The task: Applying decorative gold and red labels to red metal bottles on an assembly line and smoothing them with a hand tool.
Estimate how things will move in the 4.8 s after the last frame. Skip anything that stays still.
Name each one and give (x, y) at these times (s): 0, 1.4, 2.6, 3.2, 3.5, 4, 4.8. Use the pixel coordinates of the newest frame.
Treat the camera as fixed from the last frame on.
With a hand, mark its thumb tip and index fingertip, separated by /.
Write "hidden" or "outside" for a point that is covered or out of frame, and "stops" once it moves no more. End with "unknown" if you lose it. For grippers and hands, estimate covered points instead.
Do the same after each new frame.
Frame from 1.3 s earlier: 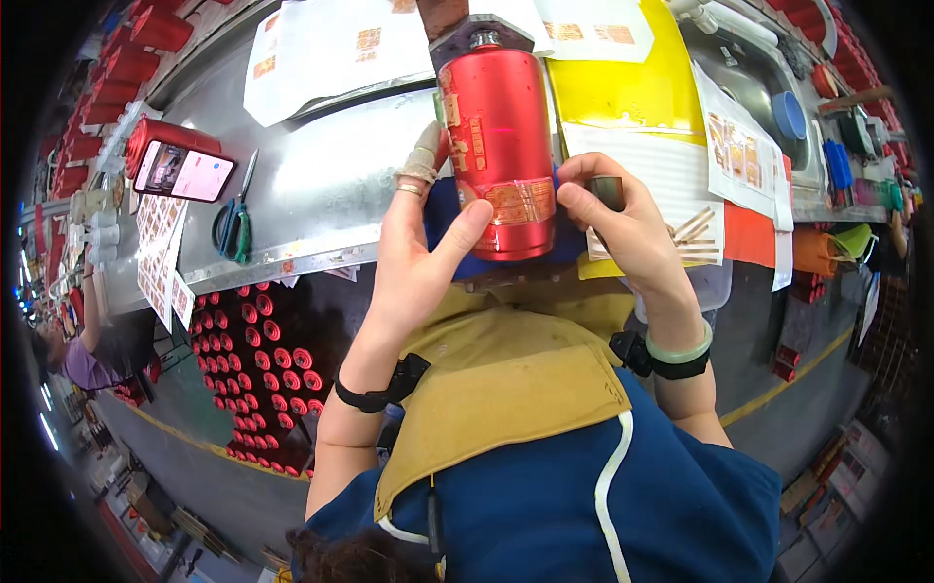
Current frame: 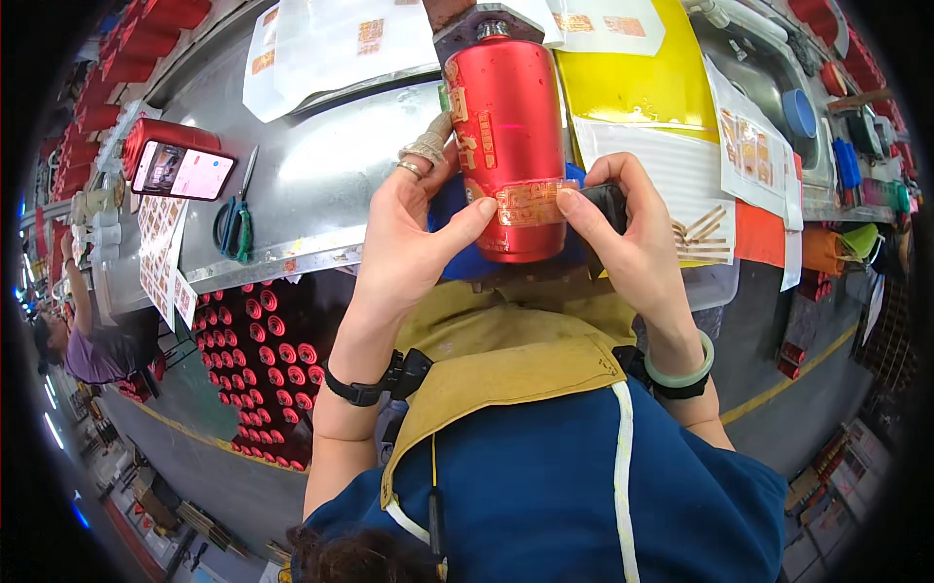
dark green scraper: (609, 207) (602, 204) (600, 200) (621, 181) (598, 189) (616, 176) (615, 177)
left hand: (494, 205)/(458, 123) (505, 198)/(457, 118) (502, 198)/(458, 121) (508, 197)/(460, 114) (507, 196)/(458, 115) (522, 262)/(482, 169) (513, 250)/(492, 200)
right hand: (564, 199)/(587, 190) (559, 194)/(579, 188) (555, 193)/(575, 186) (613, 166)/(616, 154) (594, 186)/(595, 157) (622, 163)/(619, 139) (622, 162)/(614, 137)

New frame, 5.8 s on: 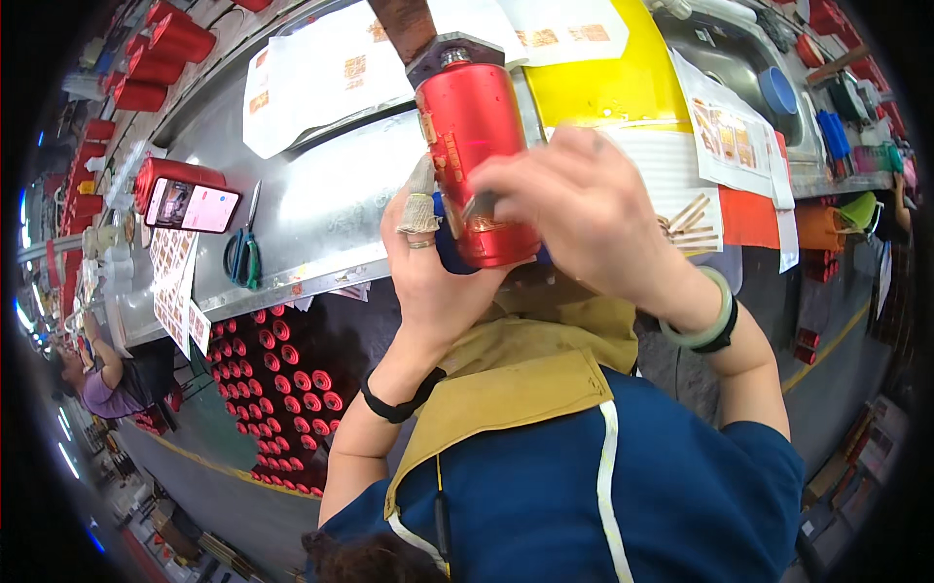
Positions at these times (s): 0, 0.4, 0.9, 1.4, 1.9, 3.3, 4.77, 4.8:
dark green scraper: (483, 204) (499, 151) (619, 149) (584, 152) (530, 133) (576, 223) stops
gold patterned label strip: (494, 211) (482, 213) (490, 211) (492, 211) (507, 207) (528, 202) stops
left hand: (512, 241)/(436, 163) (504, 249)/(428, 166) (523, 258)/(526, 200) (506, 240)/(524, 193) (495, 243)/(427, 167) (486, 207)/(438, 135) (505, 239)/(444, 156) (507, 239)/(445, 156)
right hand: (525, 219)/(500, 201) (536, 179)/(520, 170) (619, 157)/(632, 122) (581, 158)/(586, 130) (542, 156)/(528, 137) (517, 241)/(546, 220) (531, 212)/(546, 214) (533, 211)/(545, 215)

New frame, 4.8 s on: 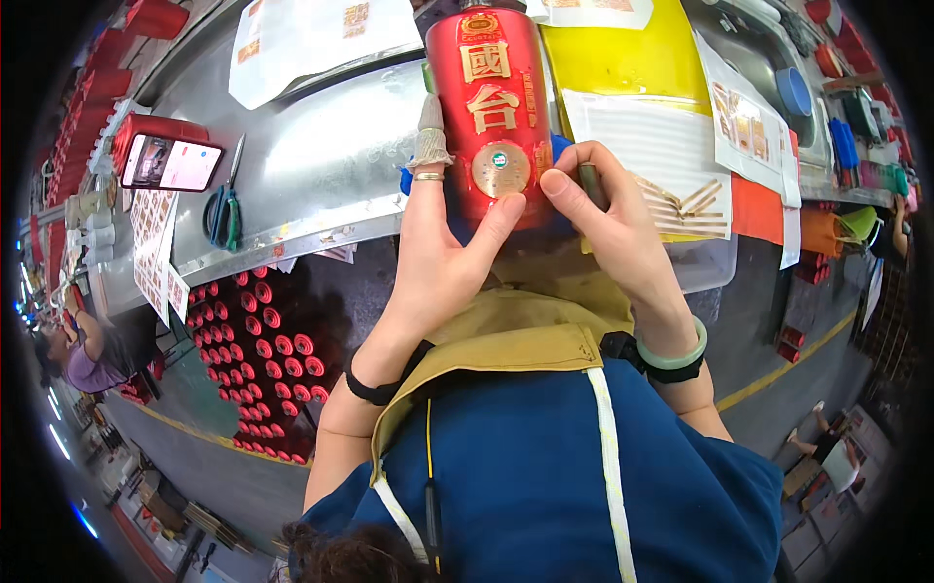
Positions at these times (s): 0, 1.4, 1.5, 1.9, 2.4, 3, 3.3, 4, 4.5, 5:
dark green scraper: (591, 185) (586, 202) (592, 197) (585, 194) (619, 210) (583, 182) (577, 177) (584, 179) (589, 182) (585, 192)
left hand: (514, 203)/(450, 107) (525, 178)/(448, 101) (523, 174)/(449, 101) (520, 173)/(452, 101) (494, 230)/(463, 175) (470, 182)/(424, 111) (479, 190)/(432, 114) (466, 185)/(434, 112) unknown
right hand: (546, 175)/(556, 180) (537, 195)/(550, 196) (541, 191)/(551, 193) (532, 196)/(543, 191) (592, 172)/(567, 190) (513, 192)/(549, 179) (502, 196)/(547, 175) (521, 173)/(554, 173) (542, 165)/(555, 177) (578, 171)/(563, 141)

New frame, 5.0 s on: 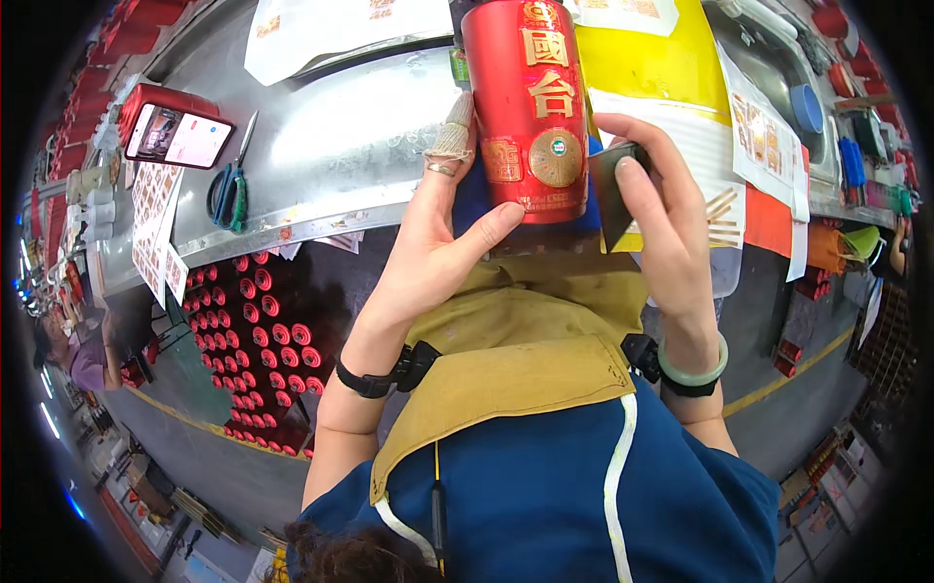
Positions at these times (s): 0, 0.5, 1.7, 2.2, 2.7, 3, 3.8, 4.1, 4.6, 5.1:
dark green scraper: (614, 189) (580, 215) (608, 175) (618, 175) (628, 194) (642, 196) (596, 146) (577, 152) (624, 181) (595, 186)
gold patterned label strip: (502, 159) hidden (497, 159) (497, 159) hidden hidden hidden (508, 162) (540, 161) (532, 158)
right hand: (609, 168)/(594, 138) (576, 207)/(579, 176) (529, 183)/(580, 154) (551, 171)/(579, 155) (622, 137)/(591, 146) (642, 136)/(610, 145) (621, 135)/(614, 96) (607, 138)/(590, 110) (547, 255)/(609, 97) (540, 208)/(587, 93)

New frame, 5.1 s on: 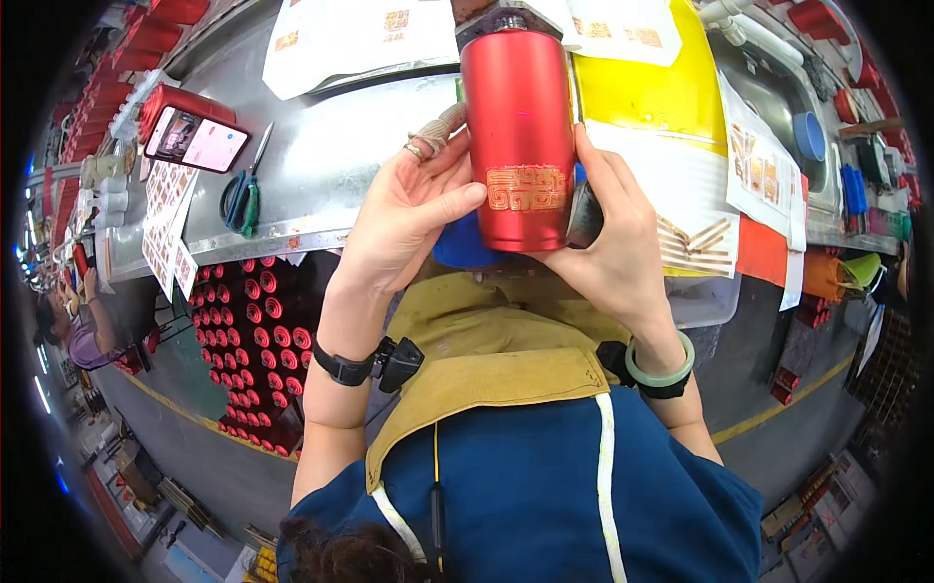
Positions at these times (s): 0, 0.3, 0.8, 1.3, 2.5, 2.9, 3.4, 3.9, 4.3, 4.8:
dark green scraper: (584, 216) (575, 219) (570, 226) (593, 226) (613, 194) (614, 194) (611, 193) (612, 191) (610, 190) (602, 185)
left hand: (488, 195)/(472, 111) (491, 197)/(469, 113) (496, 204)/(466, 142) (541, 219)/(532, 134) (493, 194)/(467, 129) (494, 200)/(472, 140) (490, 194)/(465, 132) (487, 190)/(462, 133) (487, 190)/(463, 133) (484, 191)/(449, 142)
right hand: (531, 235)/(581, 126) (530, 238)/(579, 129) (539, 246)/(577, 133) (527, 269)/(587, 130) (552, 200)/(564, 146) (554, 199)/(564, 145) (552, 201)/(563, 144) (552, 196)/(563, 142) (545, 194)/(561, 144) (539, 192)/(558, 142)

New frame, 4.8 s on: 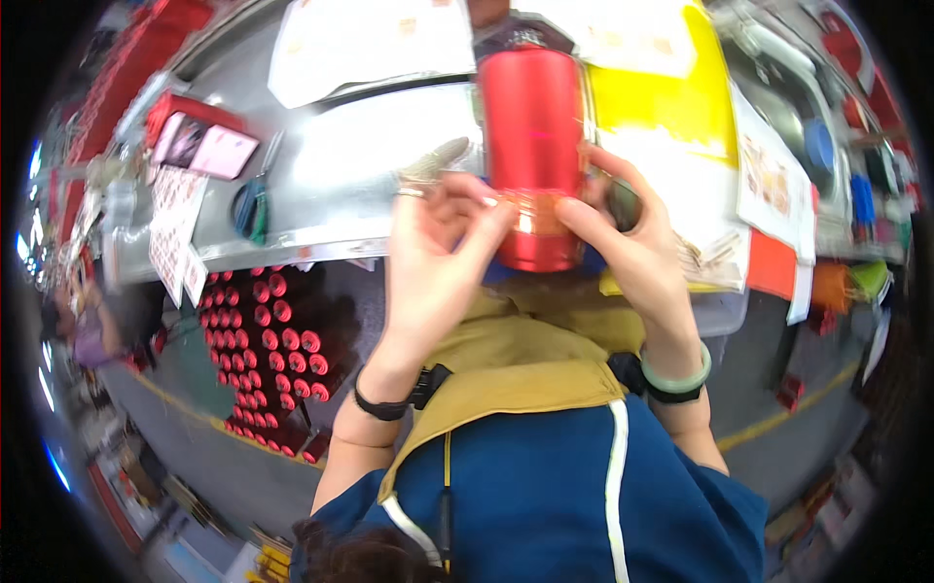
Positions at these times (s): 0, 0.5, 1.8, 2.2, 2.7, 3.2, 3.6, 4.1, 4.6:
dark green scraper: (622, 204) (638, 207) (634, 211) (630, 210) (603, 222) (595, 127) (535, 156) (527, 181) (698, 159)
gold patterned label strip: (531, 211) (552, 211) (560, 212) (557, 212) (549, 214) (566, 208) (558, 214) (552, 214) (545, 209)
left hand: (506, 207)/(472, 156) (556, 250)/(519, 161) (502, 192)/(505, 142) (533, 200)/(493, 132) (545, 250)/(493, 156) (552, 247)/(491, 156) (556, 249)/(485, 159) (547, 250)/(489, 173) (533, 261)/(515, 190)
right hand: (560, 210)/(579, 158) (582, 207)/(602, 151) (575, 209)/(594, 153) (572, 213)/(592, 154) (610, 213)/(624, 180) (594, 172)/(584, 137) (568, 205)/(548, 179) (573, 209)/(554, 189) (694, 181)/(740, 125)

